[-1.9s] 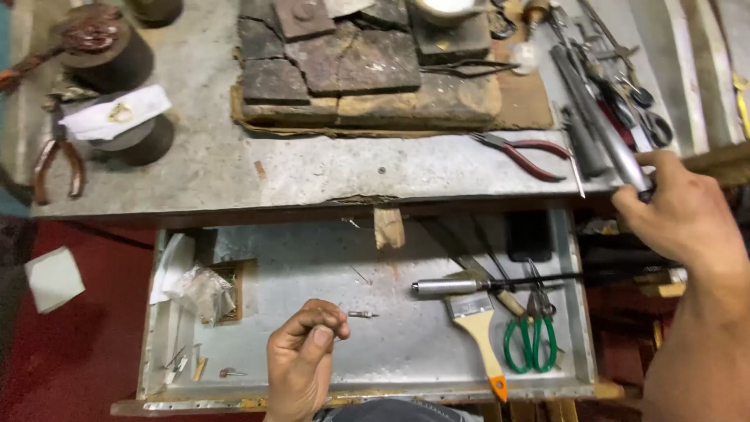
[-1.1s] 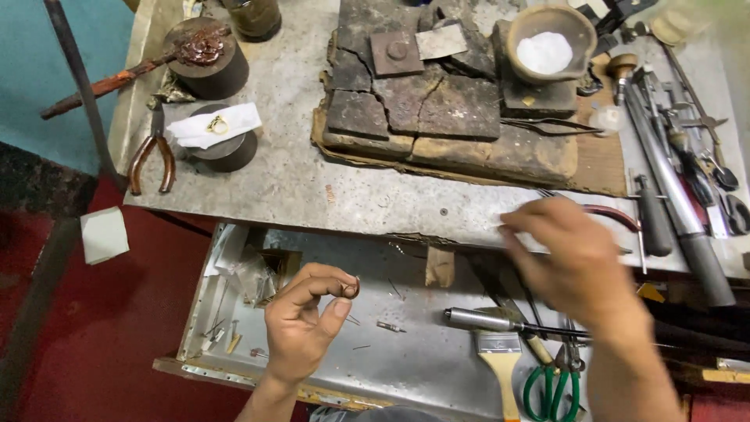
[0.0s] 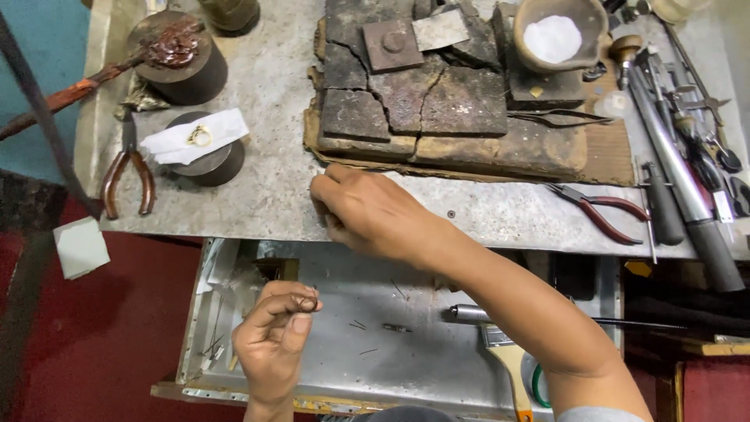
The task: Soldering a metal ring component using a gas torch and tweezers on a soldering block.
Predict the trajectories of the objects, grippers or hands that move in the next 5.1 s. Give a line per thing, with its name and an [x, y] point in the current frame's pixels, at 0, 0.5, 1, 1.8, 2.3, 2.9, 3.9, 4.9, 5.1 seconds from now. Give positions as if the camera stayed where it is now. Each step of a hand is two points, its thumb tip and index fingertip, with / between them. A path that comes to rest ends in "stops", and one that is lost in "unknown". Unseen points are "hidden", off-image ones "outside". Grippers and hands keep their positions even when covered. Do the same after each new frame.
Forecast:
small open metal ring band: [309, 300] [317, 298] [318, 298] [324, 212] [404, 92] [404, 93] [391, 166] stops
red-handled pliers: [595, 207] [595, 207] [595, 207] [595, 207] [586, 199] [600, 206] [639, 148] [636, 159] [636, 159]
square brown tile with round knob: [393, 45] [393, 45] [393, 45] [393, 45] [393, 45] [393, 45] [393, 45] [393, 45] [389, 125]
left hand: [307, 312]/[311, 308] [315, 309]/[317, 306] [318, 310]/[321, 307] [323, 221]/[317, 211] [383, 62]/[368, 100] [386, 77]/[399, 77] [302, 151]/[309, 180] [378, 146]/[374, 76] [372, 153]/[377, 83]
right hand: [337, 221]/[331, 209] [344, 214]/[348, 208] [348, 210]/[336, 207] [565, 142]/[573, 142] [601, 203]/[611, 200] [607, 218]/[628, 222] [631, 177]/[615, 196] [542, 228]/[542, 223] [489, 212]/[493, 207]

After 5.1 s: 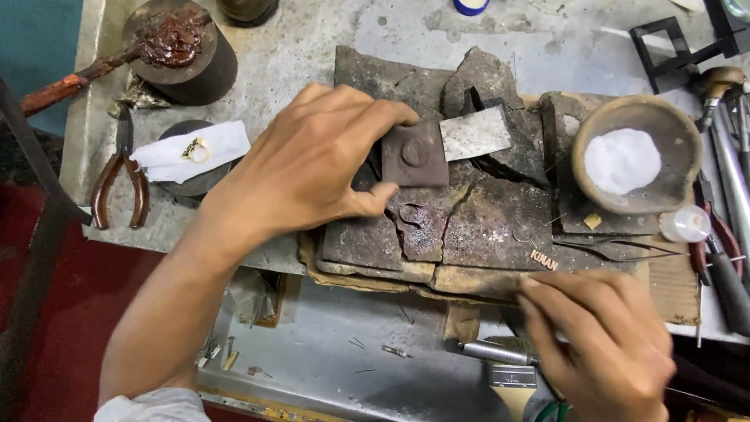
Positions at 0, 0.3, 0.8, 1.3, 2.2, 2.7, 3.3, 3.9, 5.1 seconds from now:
left hand: [391, 193]/[406, 116] [393, 190]/[408, 122] [410, 231]/[400, 219] [431, 222]/[403, 196] [409, 224]/[393, 209] [409, 220]/[394, 213] [410, 327]/[464, 336] [400, 250]/[391, 235] [420, 340]/[426, 321]
right hand: [521, 289]/[528, 286] [470, 250]/[476, 245] [438, 204]/[435, 193] [432, 201]/[437, 193] [454, 218]/[455, 213] [435, 220]/[445, 219] outside/[357, 388] [472, 297]/[476, 281] [458, 352]/[461, 342]

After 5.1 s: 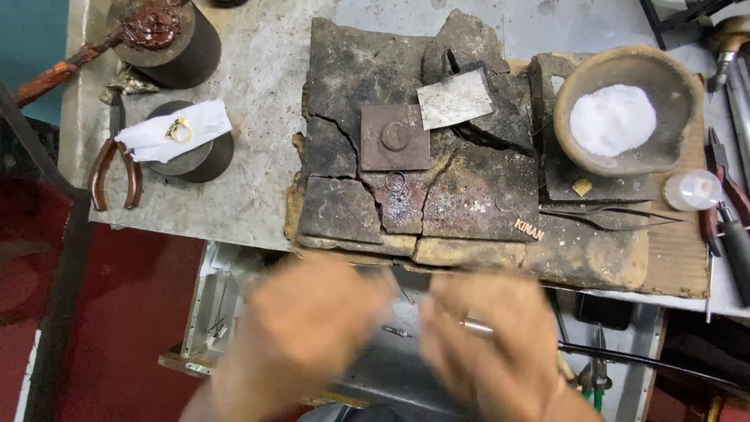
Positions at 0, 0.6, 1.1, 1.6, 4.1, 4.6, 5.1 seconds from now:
red lighter: hidden outside outside outside outside outside [633, 375]
left hand: [384, 308]/[393, 290] outside/[455, 367] [319, 340]/[321, 354] [296, 307]/[299, 283] unknown
right hand: [425, 321]/[430, 311] [437, 383]/[392, 327] outside outside outside outside [620, 388]/[623, 312]

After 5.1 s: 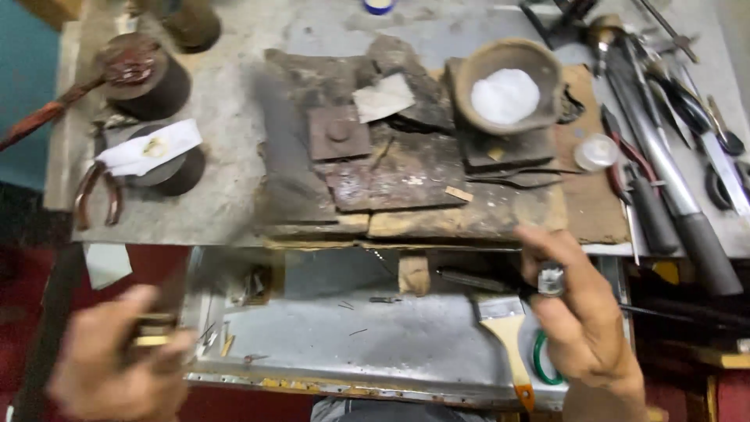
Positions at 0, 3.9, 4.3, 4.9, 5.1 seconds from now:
red lighter: [550, 281] [573, 206] stops
gas torch: hidden [211, 231] [186, 214] [152, 189] [159, 187]
long steel tweezers: hidden hidden [483, 232] [433, 169] [422, 167]

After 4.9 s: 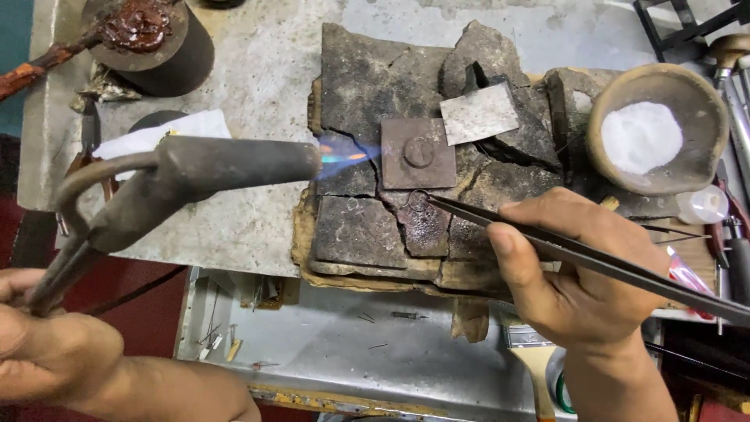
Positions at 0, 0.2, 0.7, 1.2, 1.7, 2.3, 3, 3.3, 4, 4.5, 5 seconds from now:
gas torch: [164, 188] [175, 187] [200, 194] [214, 215] [304, 270] [337, 274] [351, 261] [349, 260] [360, 260] [359, 260] [381, 272]
long steel tweezers: [592, 258] [579, 255] [589, 268] [615, 283] [679, 337] [648, 325] [646, 321] [644, 321] [645, 323] [646, 324] [654, 327]
left hand: outside/[54, 288] outside/[57, 290] outside/[72, 287] outside/[77, 283] [96, 292]/[156, 273] [137, 282]/[192, 265] [167, 269]/[206, 257] [166, 272]/[206, 259] [178, 270]/[215, 253] [181, 267]/[212, 252] [190, 276]/[231, 249]
right hand: [500, 226]/[518, 205] [482, 221]/[502, 202] [481, 213]/[500, 204] [556, 240]/[587, 222] [634, 314]/[655, 298] [620, 309]/[640, 296] [600, 298]/[624, 285] [597, 296]/[621, 286] [604, 301]/[624, 292] [600, 303]/[624, 291] [616, 306]/[635, 297]

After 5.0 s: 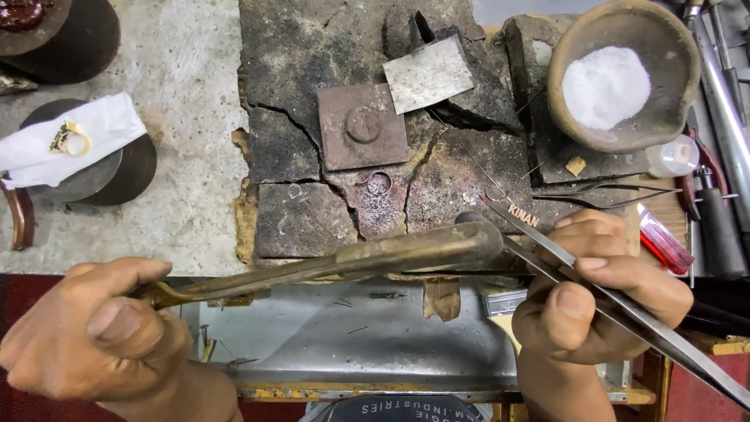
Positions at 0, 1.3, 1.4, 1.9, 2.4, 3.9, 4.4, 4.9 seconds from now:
gas torch: [334, 265] [338, 254] [340, 254] [337, 255] [320, 246] [323, 248] [337, 260] [336, 258]
left hand: [86, 300]/[156, 258] [105, 289]/[162, 260] [106, 290]/[163, 262] [101, 292]/[159, 261] [79, 293]/[147, 256] [89, 289]/[148, 262] [100, 293]/[157, 263] [101, 291]/[159, 261]
right hand: [578, 285]/[599, 272] [578, 283]/[597, 269] [580, 283]/[599, 269] [577, 283]/[596, 268] [570, 280]/[594, 263] [554, 272]/[580, 257] [577, 287]/[598, 270] [579, 286]/[598, 272]

